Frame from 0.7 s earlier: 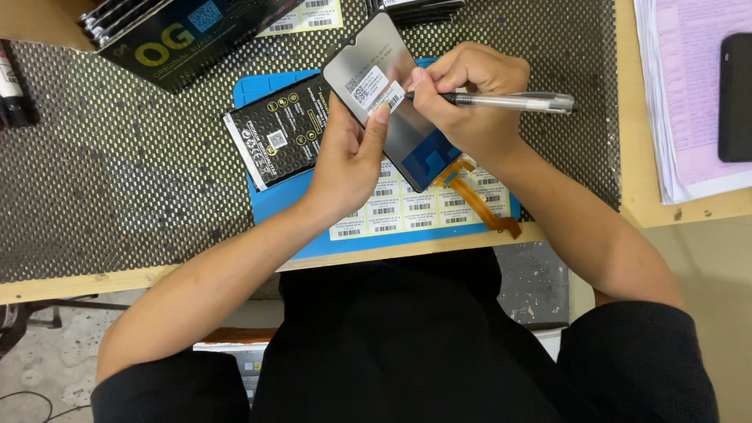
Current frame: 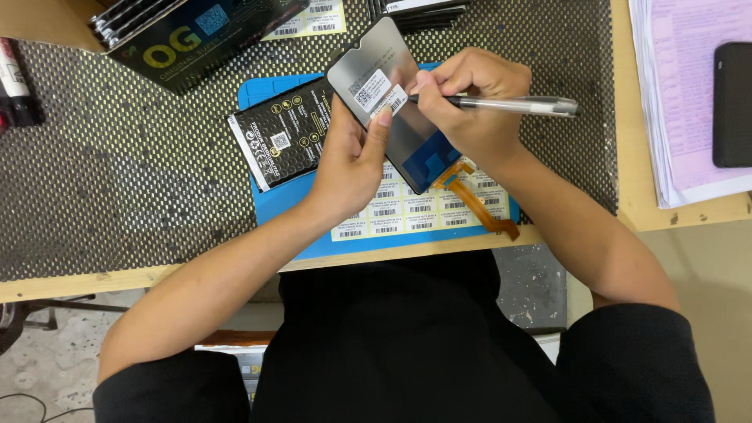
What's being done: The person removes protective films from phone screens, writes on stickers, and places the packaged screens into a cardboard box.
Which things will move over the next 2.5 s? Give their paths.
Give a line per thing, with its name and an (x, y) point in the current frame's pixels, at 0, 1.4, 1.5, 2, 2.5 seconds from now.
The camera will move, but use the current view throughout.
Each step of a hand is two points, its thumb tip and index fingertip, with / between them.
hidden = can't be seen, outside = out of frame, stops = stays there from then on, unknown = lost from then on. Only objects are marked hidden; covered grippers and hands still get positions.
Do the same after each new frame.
phone screen with orange flex cable: (395, 106) (403, 132) (399, 132) (471, 16) outside
flat black screen package: (288, 132) (288, 132) (288, 132) (335, 96) (357, 70)
left hand: (387, 112)/(377, 72) (390, 84)/(407, 93) (383, 93)/(394, 104) (371, 141)/(326, 52) (402, 102)/outside
right hand: (416, 72)/(439, 99) (432, 89)/(428, 0) (429, 92)/(415, 24) outside outside

